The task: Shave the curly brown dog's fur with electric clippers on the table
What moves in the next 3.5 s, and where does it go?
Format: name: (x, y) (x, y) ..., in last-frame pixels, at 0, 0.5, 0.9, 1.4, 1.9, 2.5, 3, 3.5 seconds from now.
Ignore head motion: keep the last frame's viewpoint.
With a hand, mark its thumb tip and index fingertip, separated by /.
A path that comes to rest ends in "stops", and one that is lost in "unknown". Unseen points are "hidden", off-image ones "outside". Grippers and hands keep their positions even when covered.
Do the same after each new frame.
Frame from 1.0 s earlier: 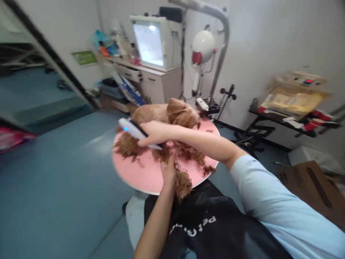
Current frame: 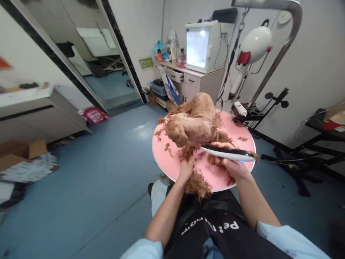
white and black electric clippers: (229, 153) (228, 145) (217, 142) (209, 146) (202, 144) (203, 148) (200, 144) (195, 149)
partly shaved brown dog: (196, 117) (193, 118) (191, 119) (192, 118) (191, 116) (191, 117) (181, 116) (190, 111)
right hand: (220, 159)/(218, 148) (222, 148)/(225, 142) (211, 145)/(216, 137) (207, 145)/(206, 140) (203, 140)/(202, 146) (203, 142)/(204, 147) (200, 140)/(200, 144) (195, 145)/(196, 150)

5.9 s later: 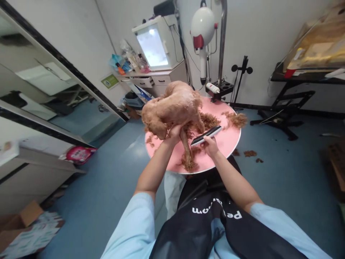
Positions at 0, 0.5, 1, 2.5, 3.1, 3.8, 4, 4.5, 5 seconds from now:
white and black electric clippers: (206, 136) (205, 147) (214, 159) (226, 143) (218, 155) (223, 155) (227, 164) (230, 166) (227, 166)
partly shaved brown dog: (174, 107) (177, 105) (179, 106) (178, 110) (179, 114) stops
left hand: (187, 122)/(187, 120) (189, 122)/(192, 121) (191, 124)/(192, 123) (196, 127)/(195, 136) (196, 132)/(194, 140) (197, 142)/(196, 142) (199, 142)/(197, 142) stops
right hand: (202, 139)/(204, 137) (204, 146)/(202, 145) (214, 154)/(210, 159) (210, 151)/(214, 150) (205, 161)/(208, 154) (217, 157)/(217, 155) (223, 163)/(224, 160) (228, 163)/(230, 161) (225, 164)/(225, 160)

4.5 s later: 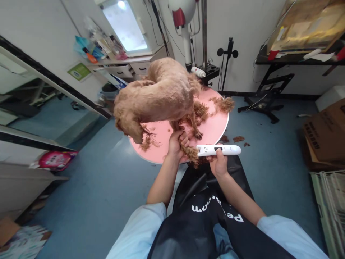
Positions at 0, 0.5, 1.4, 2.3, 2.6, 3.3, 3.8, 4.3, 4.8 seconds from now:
white and black electric clippers: (218, 150) (215, 151) (213, 154) (212, 158) (227, 166) (219, 171) (221, 158) (218, 181) (218, 179)
partly shaved brown dog: (159, 96) (160, 96) hidden (162, 91) (162, 90) (160, 89) stops
right hand: (216, 148)/(218, 146) (213, 149)/(213, 146) (209, 155)/(211, 147) (207, 164)/(211, 152) (214, 168)/(225, 158) (204, 174)/(216, 163) (209, 165)/(217, 151) (204, 183)/(218, 171) (204, 182)/(218, 170)

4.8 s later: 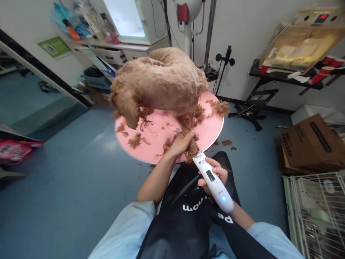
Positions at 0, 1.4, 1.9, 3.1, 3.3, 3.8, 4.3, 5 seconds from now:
white and black electric clippers: (213, 181) (220, 177) (217, 168) (209, 178) (209, 178) (201, 172) (207, 178) (206, 172)
left hand: (196, 130)/(197, 138) (192, 125)/(199, 136) (194, 123)/(200, 135) (199, 127)/(202, 136) (199, 126)/(203, 136) (200, 127)/(204, 138) stops
right hand: (199, 184)/(213, 172) (211, 180)/(217, 167) (209, 171)/(213, 157) (196, 173)/(209, 168) (195, 173)/(209, 168) (193, 167)/(198, 163) (197, 173)/(205, 170) (196, 168)/(206, 163)

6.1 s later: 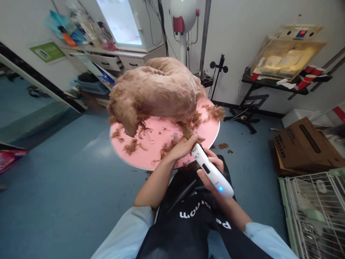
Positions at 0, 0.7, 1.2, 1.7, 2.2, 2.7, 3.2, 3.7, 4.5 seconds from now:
white and black electric clippers: (212, 170) (211, 184) (212, 181) (215, 174) (225, 158) (222, 170) (217, 177) (210, 175) (222, 169)
left hand: (198, 134)/(204, 142) (198, 136)/(201, 140) (198, 137)/(202, 143) (200, 139)/(202, 143) (197, 138)/(202, 141) (200, 139)/(203, 137) (197, 134)/(200, 133) (199, 134)/(201, 133) (196, 137)/(199, 136)
right hand: (200, 170)/(209, 161) (200, 177)/(207, 174) (200, 175)/(208, 173) (202, 173)/(207, 165) (219, 161)/(218, 152) (212, 169)/(216, 161) (205, 176)/(212, 164) (199, 174)/(209, 162) (211, 167)/(215, 157)

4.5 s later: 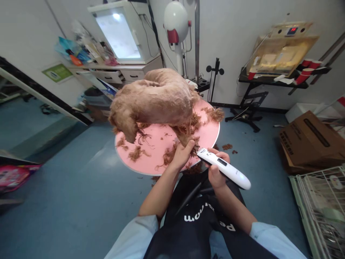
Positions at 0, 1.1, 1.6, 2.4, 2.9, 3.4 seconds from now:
white and black electric clippers: (224, 168) (216, 180) (213, 179) (205, 145) (196, 127) (204, 143)
partly shaved brown dog: (155, 99) (154, 100) (154, 101) (156, 103) (158, 107) (156, 108)
left hand: (195, 139)/(199, 138) (196, 140)/(197, 141) (193, 142)/(196, 143) (183, 143)/(187, 148) (173, 141)/(175, 154) (171, 144)/(175, 151)
right hand: (212, 168)/(216, 157) (202, 171)/(208, 167) (200, 171)/(201, 169) (203, 158)/(195, 144) (189, 138)/(187, 129) (200, 146)/(199, 140)

